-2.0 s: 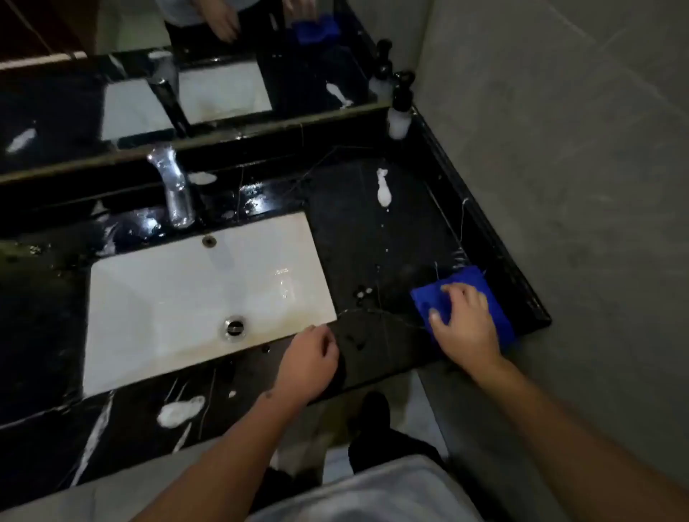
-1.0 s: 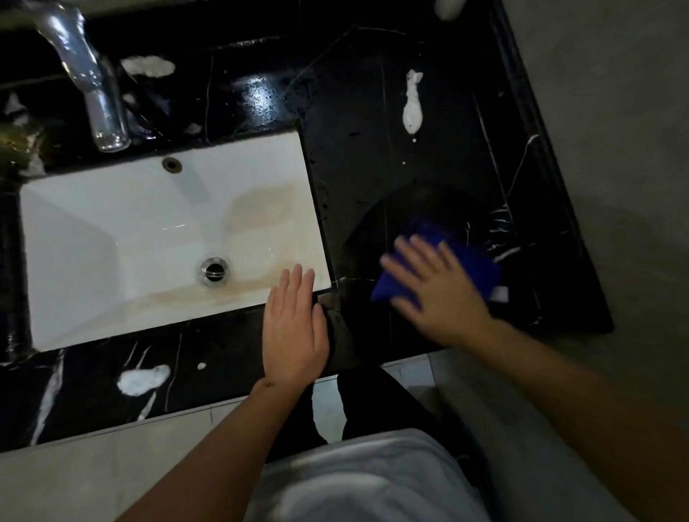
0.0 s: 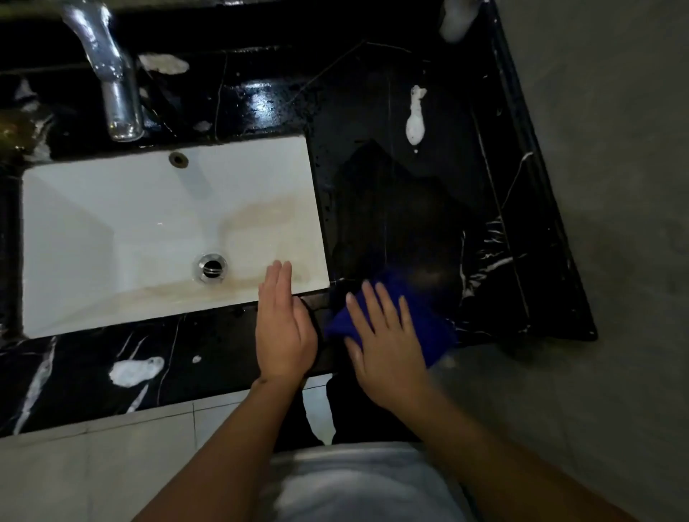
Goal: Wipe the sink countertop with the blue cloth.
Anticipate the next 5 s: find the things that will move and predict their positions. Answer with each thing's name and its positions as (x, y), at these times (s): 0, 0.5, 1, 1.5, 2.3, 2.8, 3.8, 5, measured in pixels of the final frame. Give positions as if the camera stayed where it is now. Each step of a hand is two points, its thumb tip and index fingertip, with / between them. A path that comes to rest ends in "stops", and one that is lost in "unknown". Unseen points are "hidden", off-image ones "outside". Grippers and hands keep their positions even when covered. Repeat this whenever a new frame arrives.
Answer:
blue cloth: (392, 323) (354, 154) (446, 295) (466, 193) (422, 130) (399, 92) (385, 76) (377, 90)
left hand: (290, 300)/(283, 265) (304, 300)/(299, 268) (318, 278)/(311, 245) (356, 191)/(345, 161) (355, 192)/(347, 159) (344, 187)/(338, 160) (331, 178)/(320, 154) (335, 177)/(322, 153)
right hand: (351, 337)/(356, 293) (319, 156)/(326, 125) (406, 295)/(417, 258) (452, 161)/(470, 145) (381, 128)/(397, 100) (368, 95)/(369, 73) (353, 77)/(362, 49) (356, 119)/(343, 90)

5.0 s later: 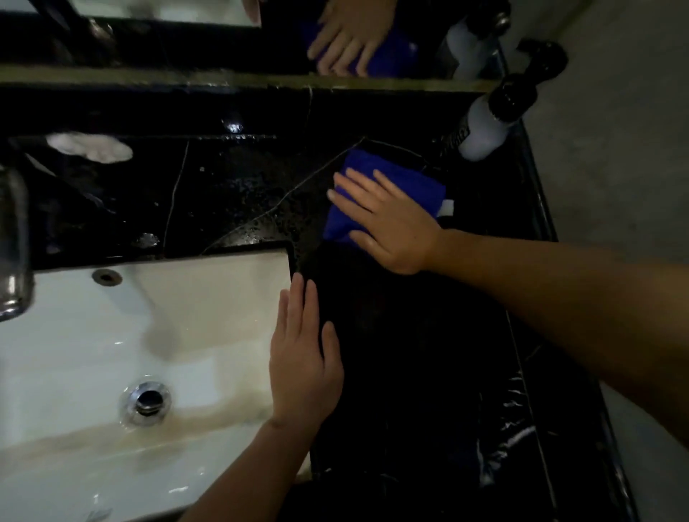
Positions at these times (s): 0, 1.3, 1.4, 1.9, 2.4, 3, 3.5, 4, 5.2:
blue cloth: (382, 201) (368, 209) (400, 287) (418, 421) (331, 202) (358, 220) (405, 463) outside outside
left hand: (327, 321)/(310, 280) (314, 314)/(295, 278) (318, 314)/(301, 276) (313, 318)/(304, 280) (313, 317)/(306, 282) (317, 373)/(318, 332) outside outside outside
right hand: (355, 233)/(339, 194) (335, 226)/(331, 189) (360, 274)/(380, 238) (373, 410)/(392, 361) (308, 234)/(279, 202) (318, 225)/(320, 185) (358, 449)/(379, 397) outside/(367, 460) outside

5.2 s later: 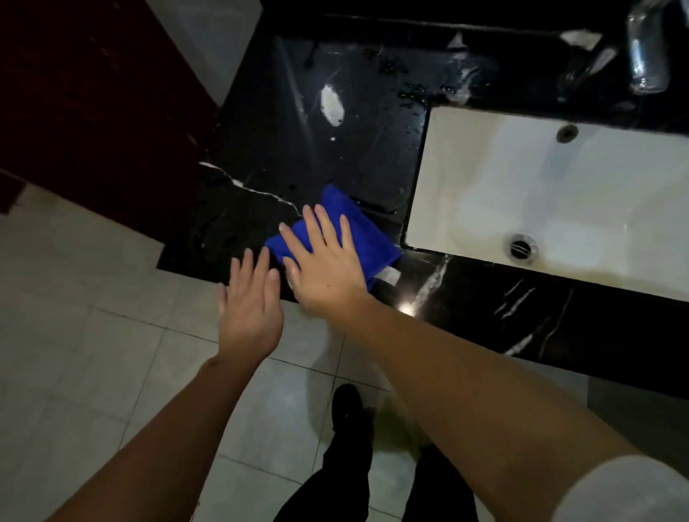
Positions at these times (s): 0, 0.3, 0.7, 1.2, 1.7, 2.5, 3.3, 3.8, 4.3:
blue cloth: (334, 244) (454, 293) (650, 337) (312, 238) (283, 253) (241, 241) (449, 300) (205, 183) (301, 245)
left hand: (268, 274)/(259, 249) (275, 280)/(263, 261) (303, 290)/(255, 262) (221, 262)/(231, 247) (195, 266)/(185, 253) (177, 266)/(159, 251) (200, 299)/(156, 248) (192, 267)/(158, 247) (237, 273)/(219, 255)
right hand: (289, 260)/(290, 228) (407, 311)/(399, 275) (610, 375)/(572, 338) (289, 271)/(269, 244) (263, 287)/(240, 261) (217, 272)/(200, 244) (429, 335)/(408, 307) (182, 210)/(172, 188) (283, 285)/(263, 257)

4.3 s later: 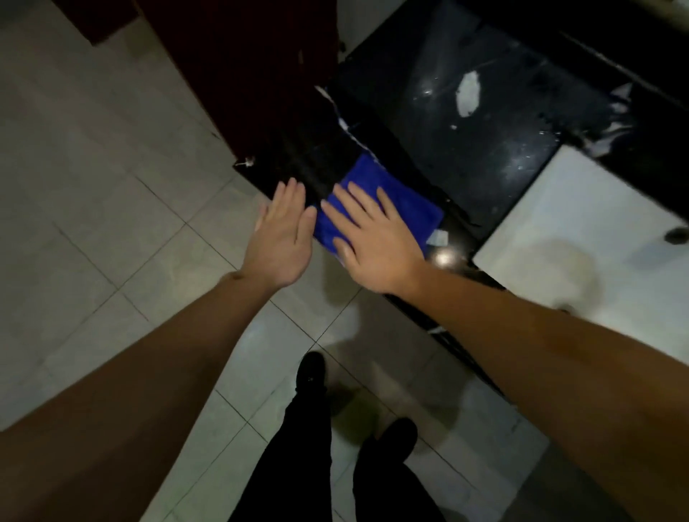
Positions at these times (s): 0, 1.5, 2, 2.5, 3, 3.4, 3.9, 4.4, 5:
blue cloth: (377, 213) (534, 368) (399, 255) (315, 174) (387, 188) (460, 196) (479, 80) (442, 187) (426, 237)
left hand: (309, 209)/(298, 184) (414, 304)/(398, 274) (269, 193)/(264, 172) (247, 175)/(252, 155) (290, 175)/(300, 159) (349, 159)/(364, 134) (346, 167)/(364, 137) (346, 160)/(365, 133) (346, 160)/(366, 132)
right hand: (342, 241)/(335, 206) (487, 380)/(490, 336) (347, 257)/(363, 224) (272, 166)/(288, 135) (352, 167)/(380, 144) (446, 171)/(458, 158) (447, 59)/(471, 42) (413, 168)/(441, 153) (395, 225)/(422, 206)

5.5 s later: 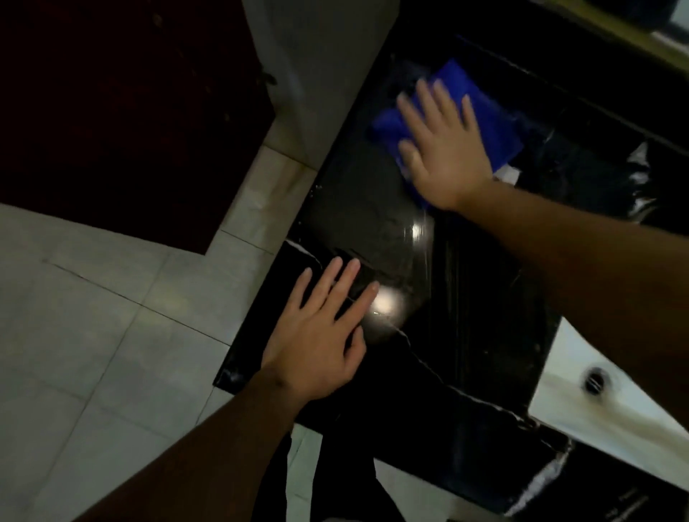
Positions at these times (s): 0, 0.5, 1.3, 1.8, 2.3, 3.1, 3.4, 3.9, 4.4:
blue cloth: (448, 129) (468, 355) (454, 292) (511, 366) (483, 121) (434, 156) (441, 198) (448, 297) (452, 354)
left hand: (357, 329)/(369, 281) (355, 322)/(364, 275) (343, 310)/(346, 260) stops
right hand: (404, 144)/(405, 101) (459, 393)/(419, 376) (413, 312)/(411, 264) (492, 323)/(530, 312) (443, 120)/(459, 84) (404, 183)/(376, 151) (413, 227)/(383, 195) (422, 330)/(390, 297) (403, 368)/(402, 319)

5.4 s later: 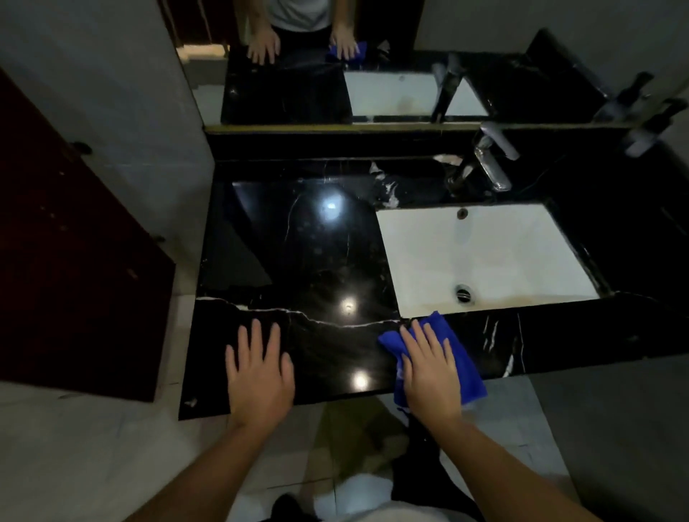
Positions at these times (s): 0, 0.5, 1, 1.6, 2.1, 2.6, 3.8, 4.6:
blue cloth: (433, 364) (520, 338) (547, 316) (508, 155) (485, 164) (451, 167) (410, 168) (405, 175)
left hand: (283, 357)/(270, 333) (417, 338)/(392, 320) (416, 301)/(400, 283) (411, 187)/(398, 176) (403, 197)/(398, 179) (403, 198)/(397, 177) (380, 170)/(365, 175) (346, 226)/(337, 217)
right hand: (406, 359)/(404, 336) (500, 339)/(483, 324) (524, 305)/(511, 307) (510, 161)/(515, 147) (492, 175)/(480, 158) (471, 173)/(450, 155) (426, 162)/(401, 171) (403, 170)/(422, 160)

